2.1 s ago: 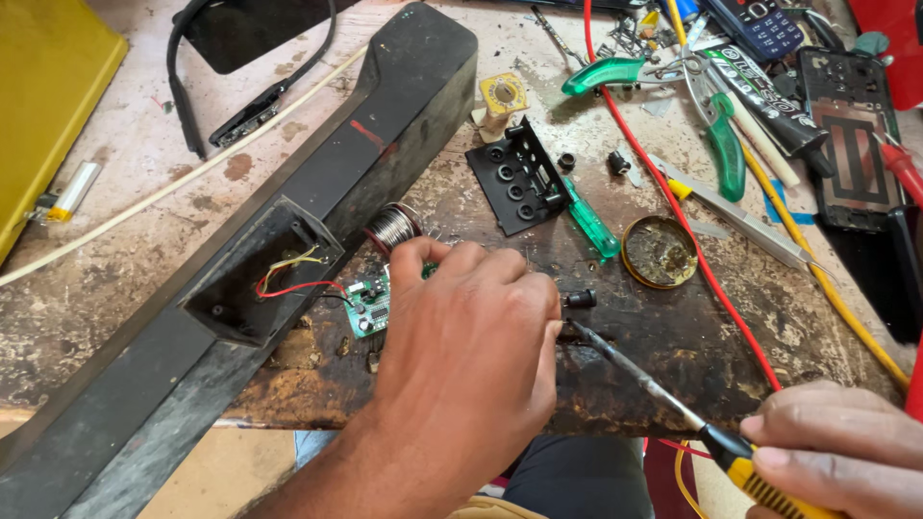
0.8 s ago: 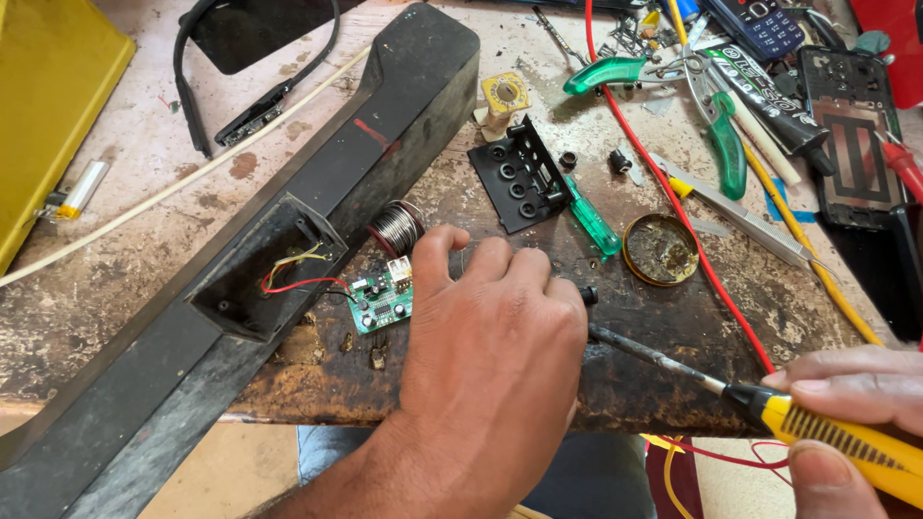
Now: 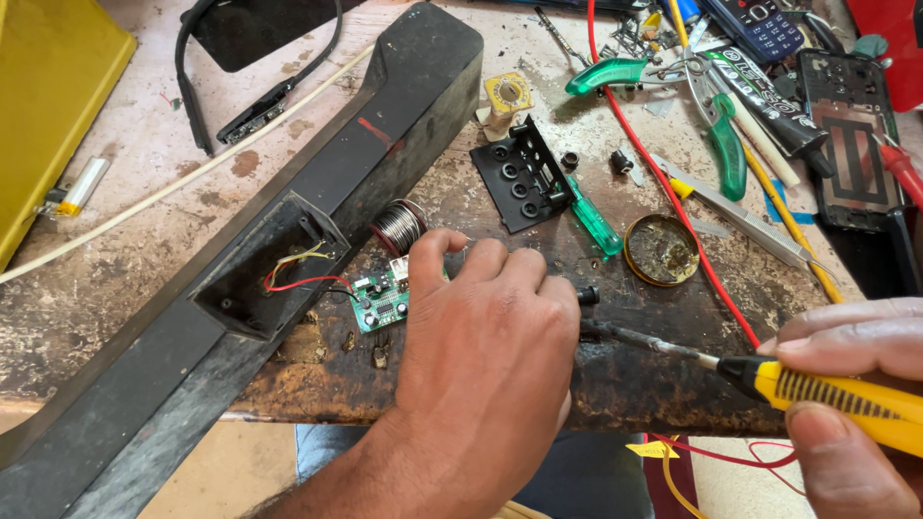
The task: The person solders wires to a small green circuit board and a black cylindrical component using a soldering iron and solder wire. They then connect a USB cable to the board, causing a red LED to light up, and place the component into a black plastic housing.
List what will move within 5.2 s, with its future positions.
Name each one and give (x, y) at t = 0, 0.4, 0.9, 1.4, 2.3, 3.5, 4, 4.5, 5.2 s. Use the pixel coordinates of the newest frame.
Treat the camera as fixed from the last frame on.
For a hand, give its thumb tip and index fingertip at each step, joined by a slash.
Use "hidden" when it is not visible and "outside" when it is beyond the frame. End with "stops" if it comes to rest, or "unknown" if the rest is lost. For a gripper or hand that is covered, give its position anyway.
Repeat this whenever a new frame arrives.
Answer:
yellow soldering iron: (747, 375) (737, 376) (882, 355) (880, 333) (876, 293) (875, 289) (789, 291) (680, 284) (686, 281)
left hand: (543, 351)/(546, 329) (535, 362)/(542, 330) (550, 328)/(566, 315) (657, 252)/(667, 249) (665, 246)/(662, 247) (651, 254)/(657, 250) (564, 352)/(565, 337) (573, 360)/(568, 345) (567, 357)/(562, 344)
right hand: (796, 404)/(802, 363) (783, 393)/(797, 345) (896, 372)/(874, 339) unknown

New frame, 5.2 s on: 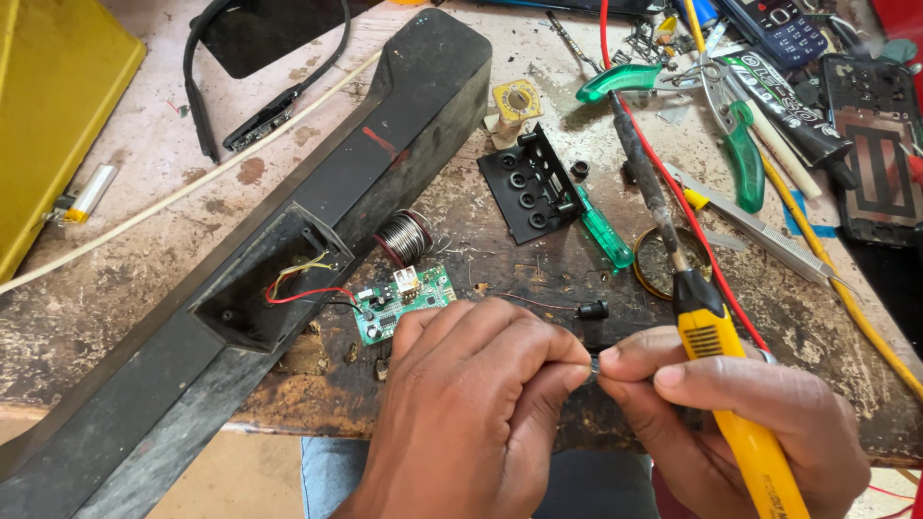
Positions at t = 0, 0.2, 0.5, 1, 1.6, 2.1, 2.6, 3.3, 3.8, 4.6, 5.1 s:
yellow soldering iron: (698, 300) (776, 284) (767, 306) (768, 311) (745, 307) (741, 306) (726, 301) (866, 329) (832, 409) (803, 404) (808, 403)
thin copper wire: (594, 366) (607, 366) (614, 372) (624, 375) (639, 383) (631, 390) (621, 385) (569, 353) (568, 335) stops
left hand: (575, 377)/(569, 365) (578, 374)/(576, 357) (598, 384)/(591, 363) (607, 382)/(606, 370) (617, 383)/(617, 369) (617, 403)/(609, 390) (601, 397)/(589, 381) (554, 374)/(549, 353) (549, 347)/(552, 335) (538, 343)/(544, 337) (539, 341)/(542, 339)
right hand: (634, 395)/(694, 370) (683, 392)/(710, 353) (675, 399)/(691, 359) (702, 377)/(673, 344) (695, 383)/(783, 368) (658, 401)/(776, 364) (660, 391)/(750, 358) (771, 393)/(819, 359) (798, 396)/(852, 379) (839, 402)/(842, 391) (795, 389)/(845, 388)

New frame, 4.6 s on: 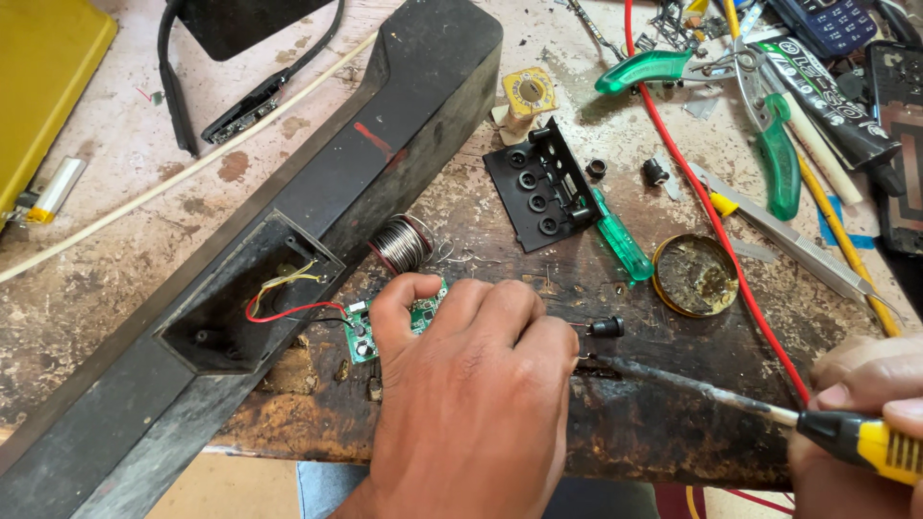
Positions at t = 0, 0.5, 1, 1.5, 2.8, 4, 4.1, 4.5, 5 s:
yellow soldering iron: (832, 431) (835, 427) (830, 422) (829, 421) (854, 417) (832, 422) stops
right hand: (873, 432)/(877, 420) (821, 411)/(878, 413) (881, 419)/(881, 410) (847, 408)/(874, 409) (888, 420)/(886, 401) (907, 417)/(885, 396) (909, 417)/(886, 396) (921, 419)/(890, 402) (910, 431)/(882, 404)

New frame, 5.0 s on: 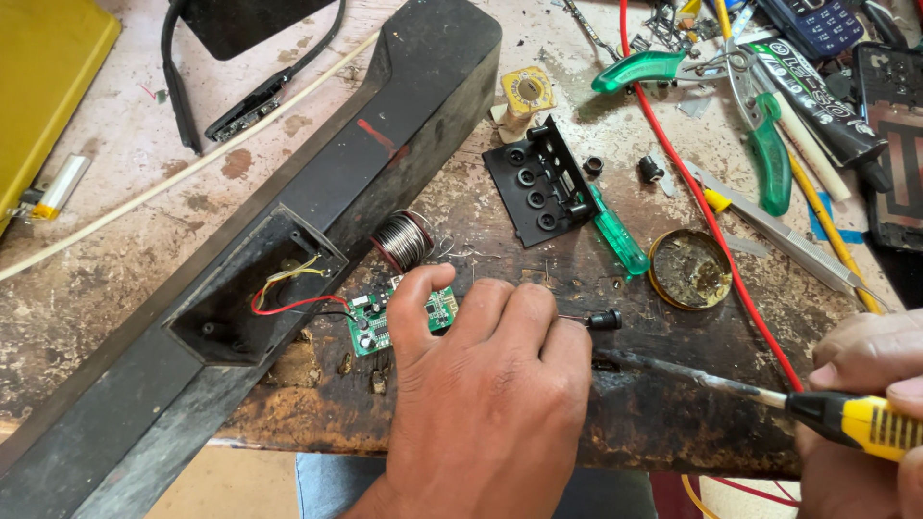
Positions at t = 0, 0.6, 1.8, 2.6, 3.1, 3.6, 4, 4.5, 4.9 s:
yellow soldering iron: (816, 411) (812, 410) (847, 413) (807, 422) (812, 420) (813, 417) (810, 413) (807, 415) (811, 405)
right hand: (899, 419)/(872, 394) (893, 429)/(869, 393) (891, 418)/(877, 412) (843, 427)/(878, 399) (851, 427)/(875, 407) (869, 428)/(872, 401) (887, 433)/(874, 399) (902, 439)/(881, 404) (898, 433)/(886, 399)

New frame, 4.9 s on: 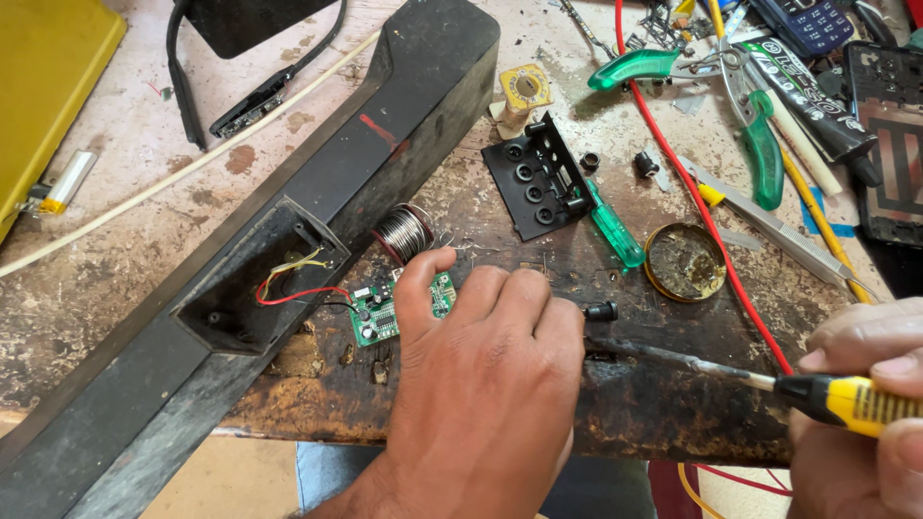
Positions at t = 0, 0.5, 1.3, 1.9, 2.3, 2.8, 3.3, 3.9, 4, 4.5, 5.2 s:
yellow soldering iron: (805, 392) (815, 391) (812, 388) (814, 385) (813, 384) (803, 386) (915, 360) (641, 252) (646, 246) (655, 317) (675, 242)
thin copper wire: hidden (583, 340) hidden hidden hidden hidden hidden hidden hidden (589, 371) hidden
left hand: (544, 361)/(558, 344) (540, 363)/(561, 340) (543, 355)/(558, 342) (544, 357)/(560, 344) (544, 355)/(559, 342) (547, 352)/(560, 343) (545, 362)/(568, 339) (520, 383)/(552, 349) (520, 379)/(552, 350) (553, 373)/(564, 360) (558, 358)/(570, 333)
right hand: (889, 418)/(877, 386) (873, 409)/(868, 379) (853, 402)/(859, 374) (839, 395)/(852, 368) (829, 394)/(847, 368) (815, 391)/(839, 365) (835, 392)/(865, 365) (611, 319)/(620, 278) (618, 328)/(638, 283) (611, 387)/(657, 360) (615, 331)/(666, 286)

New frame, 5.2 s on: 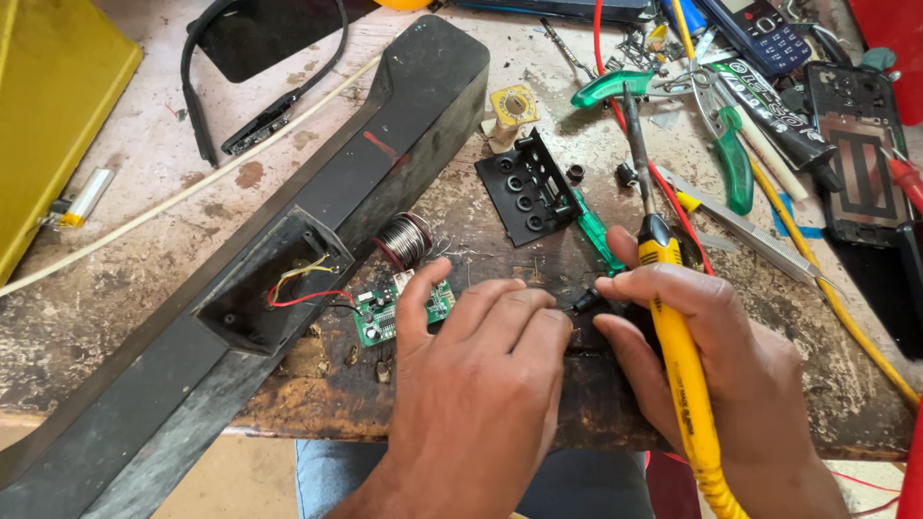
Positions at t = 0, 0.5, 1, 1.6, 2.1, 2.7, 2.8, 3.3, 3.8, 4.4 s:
yellow soldering iron: (655, 238) (651, 223) (825, 304) (794, 463) (761, 452) (745, 450) (745, 450) (737, 443) (743, 441) (736, 439)
left hand: (551, 348)/(561, 323) (557, 362)/(568, 338) (570, 348)/(568, 328) (573, 354)/(571, 324) (564, 351)/(571, 320) stops
right hand: (604, 323)/(647, 278) (604, 298)/(634, 253) (817, 369)/(853, 328) (831, 459)/(860, 428) (803, 470)/(848, 442) (769, 465)/(806, 447) (772, 463)/(809, 446) (763, 463)/(812, 443) (775, 465)/(822, 442) (766, 461)/(807, 436)

